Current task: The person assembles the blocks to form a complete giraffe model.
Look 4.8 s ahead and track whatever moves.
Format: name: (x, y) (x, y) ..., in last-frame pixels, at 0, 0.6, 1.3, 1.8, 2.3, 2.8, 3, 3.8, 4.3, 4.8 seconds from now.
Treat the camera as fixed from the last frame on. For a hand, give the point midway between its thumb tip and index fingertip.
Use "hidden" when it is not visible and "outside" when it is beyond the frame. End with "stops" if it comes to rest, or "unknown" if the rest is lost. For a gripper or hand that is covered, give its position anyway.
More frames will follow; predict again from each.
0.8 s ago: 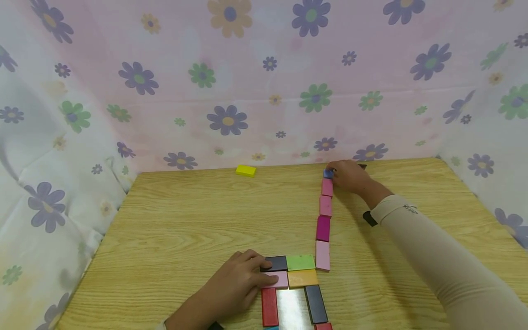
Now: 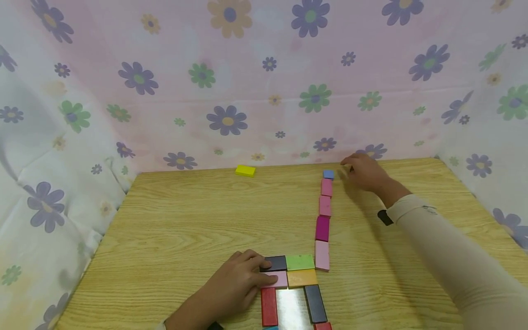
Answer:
black angled block: (358, 170) (355, 173) (343, 174) stops
left hand: (275, 283) (275, 283) (275, 283) (275, 283) (276, 283) (277, 284) (278, 280) (255, 195) (255, 177) (257, 178)
right hand: (351, 168) (359, 173) (349, 173) (345, 172) (327, 207) (314, 278) (313, 285) stops

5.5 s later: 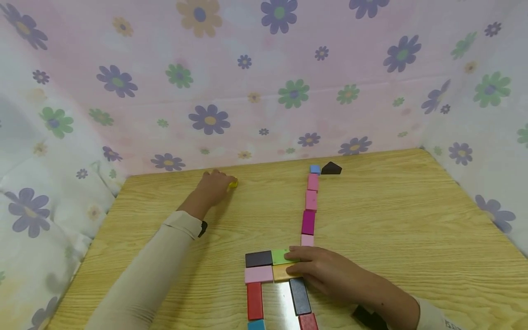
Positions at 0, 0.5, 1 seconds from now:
yellow rectangular block: (232, 184) (228, 201) (230, 232)
left hand: (237, 185) (234, 203) (238, 237)

